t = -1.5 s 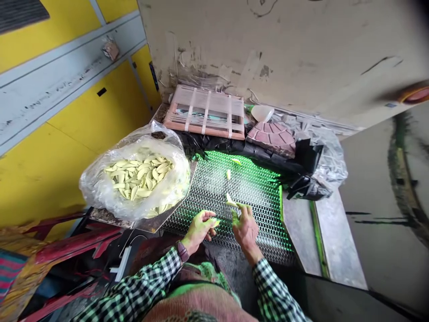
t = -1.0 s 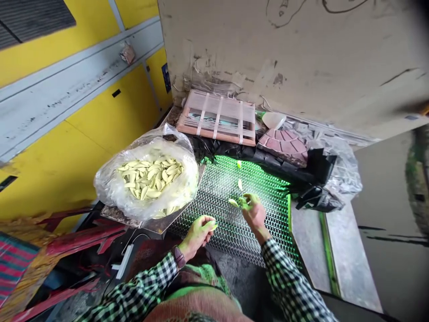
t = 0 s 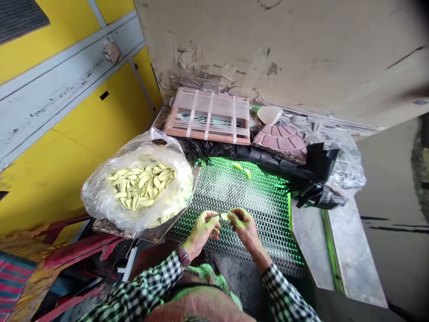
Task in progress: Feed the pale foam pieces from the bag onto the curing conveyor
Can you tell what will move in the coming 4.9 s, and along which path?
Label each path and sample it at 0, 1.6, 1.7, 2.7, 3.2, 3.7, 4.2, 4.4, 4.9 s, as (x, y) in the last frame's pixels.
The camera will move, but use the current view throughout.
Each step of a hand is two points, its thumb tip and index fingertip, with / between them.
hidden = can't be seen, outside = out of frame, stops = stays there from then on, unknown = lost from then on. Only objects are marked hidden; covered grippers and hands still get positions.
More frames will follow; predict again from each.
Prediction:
clear plastic bag of foam pieces: (139, 186) (142, 191) (145, 187) (130, 187) (143, 191) stops
handful of pale foam pieces: hidden hidden hidden hidden hidden (133, 178) (137, 191) (135, 189) (138, 192)
pale foam piece: (225, 216) (229, 187) (229, 187) hidden hidden hidden hidden hidden hidden
right hand: (229, 213)/(229, 216) (176, 196)/(184, 189) (169, 187)/(176, 187) (175, 187)/(182, 188) (175, 192)/(184, 192) (191, 202)/(196, 201) (190, 209)/(195, 208) (185, 206)/(191, 207) (154, 194)/(159, 195)

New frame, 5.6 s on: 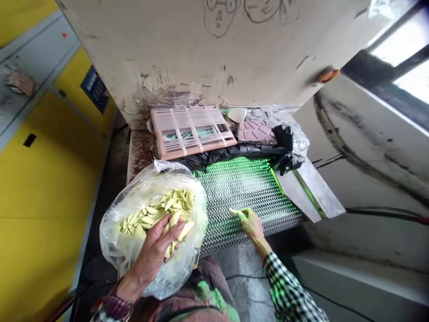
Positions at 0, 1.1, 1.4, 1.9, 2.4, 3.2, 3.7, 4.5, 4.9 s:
handful of pale foam pieces: (174, 229) (241, 236) (242, 233) (239, 236) (238, 237) (236, 237) (239, 236) (232, 235) (226, 234)
pale foam piece: (235, 212) (264, 170) (264, 170) hidden hidden hidden hidden hidden hidden
pale foam piece: hidden (255, 215) (259, 204) (259, 204) (259, 204) hidden hidden hidden hidden
pale foam piece: hidden hidden hidden (256, 213) (249, 194) (249, 194) hidden hidden hidden
pale foam piece: hidden hidden hidden hidden hidden (246, 229) (249, 205) stops
pale foam piece: hidden hidden hidden hidden hidden hidden hidden (242, 209) (246, 195)
left hand: (184, 224)/(182, 219) (250, 225)/(244, 232) (248, 218)/(243, 223) (244, 222)/(238, 223) (241, 219)/(239, 224) (242, 222)/(239, 225) (245, 221)/(240, 226) (239, 221)/(234, 223) (232, 219)/(229, 222)
right hand: (238, 209)/(241, 213) (255, 209)/(255, 216) (250, 222)/(248, 225) (254, 219)/(252, 220) (243, 233)/(238, 227) (251, 223)/(250, 226) (247, 227)/(245, 229) (246, 220)/(242, 208) (234, 202)/(232, 205)

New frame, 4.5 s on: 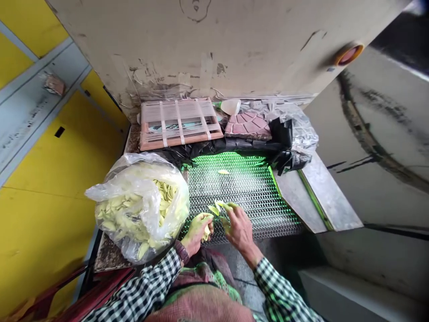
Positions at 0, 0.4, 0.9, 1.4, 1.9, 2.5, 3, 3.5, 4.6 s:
handful of pale foam pieces: (207, 230) (201, 228) (212, 223) (210, 212) (218, 221) (215, 219) (214, 227) (210, 224) (198, 220)
pale foam piece: (222, 205) (229, 192) (227, 173) (227, 173) hidden hidden hidden hidden hidden
pale foam piece: hidden hidden (218, 220) (218, 201) (218, 201) (218, 201) hidden hidden hidden
pale foam piece: hidden hidden hidden hidden (225, 212) (221, 186) (221, 186) (221, 186) hidden
pale foam piece: hidden hidden (223, 213) (235, 214) (246, 213) (239, 191) (239, 191) (239, 191) hidden
pale foam piece: hidden hidden hidden hidden hidden hidden hidden (231, 208) (223, 167)
left hand: (216, 216)/(213, 219) (209, 214)/(208, 217) (218, 213)/(215, 216) (217, 211)/(218, 209) (224, 216)/(223, 216) (218, 210)/(217, 204) (220, 217)/(219, 212) (212, 214)/(211, 210) (198, 208)/(196, 203)
right hand: (226, 217)/(224, 205) (216, 197)/(215, 201) (223, 211)/(224, 216) (234, 212)/(234, 216) (250, 215)/(248, 216) (223, 220)/(221, 215) (221, 217)/(222, 220) (237, 209)/(236, 209) (207, 215)/(206, 216)

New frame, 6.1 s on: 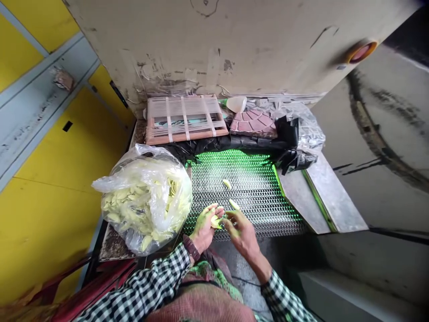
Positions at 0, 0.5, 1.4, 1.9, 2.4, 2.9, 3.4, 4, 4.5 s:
pale foam piece: hidden (233, 211) (228, 178) (228, 178) hidden hidden hidden hidden hidden
pale foam piece: hidden hidden (239, 216) (234, 207) (228, 193) (228, 193) (228, 193) hidden hidden
pale foam piece: hidden hidden hidden hidden hidden (230, 211) (234, 193) stops
pale foam piece: hidden hidden hidden hidden hidden hidden hidden (236, 209) (233, 189)
left hand: (216, 208)/(216, 205) (217, 213)/(218, 208) (220, 222)/(219, 212) (217, 218)/(216, 210) (217, 210)/(217, 205) stops
right hand: (226, 219)/(224, 215) (235, 213)/(234, 213) (237, 214)/(235, 214) (238, 210)/(236, 213) (226, 222)/(222, 223) (231, 210)/(233, 218) (224, 218)/(223, 221) (238, 208)/(238, 208) (235, 209)/(235, 210)

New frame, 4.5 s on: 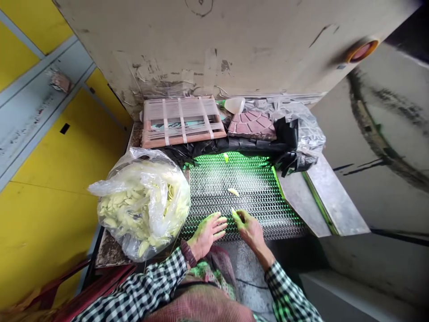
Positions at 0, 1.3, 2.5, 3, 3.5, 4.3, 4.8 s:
clear plastic bag of foam pieces: (143, 204) (147, 217) (147, 211) (149, 209) (151, 210) (152, 209) (145, 209)
pale foam piece: (235, 215) (186, 170) hidden hidden hidden hidden hidden
left hand: (218, 214)/(223, 213) (103, 283)/(115, 278) (115, 240)/(122, 237) (101, 231)/(83, 222) (88, 213)/(97, 212) (104, 177)/(108, 177) (132, 262)/(134, 254)
right hand: (235, 212)/(235, 213) (133, 257)/(127, 242) (133, 253)/(128, 235) (140, 250)/(138, 256) (142, 246)/(135, 247) (162, 174)/(166, 171) (155, 177)/(164, 168)

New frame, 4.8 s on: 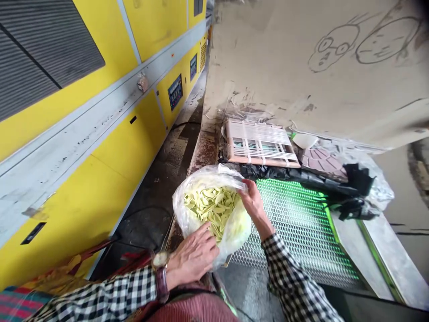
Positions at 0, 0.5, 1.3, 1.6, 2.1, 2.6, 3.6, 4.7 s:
left hand: (216, 262)/(217, 255) (217, 235)/(217, 237) (206, 238)/(206, 241) (202, 252)/(210, 248) (212, 233)/(212, 219) (199, 247)/(205, 242) (194, 242)/(197, 242) (216, 202)/(211, 196)
right hand: (240, 188)/(242, 180) (237, 240)/(254, 230) (230, 229)/(231, 218) (239, 235)/(242, 227) (223, 230)/(219, 204) (219, 222)/(215, 203) (218, 219)/(215, 203) (215, 218)/(213, 208)

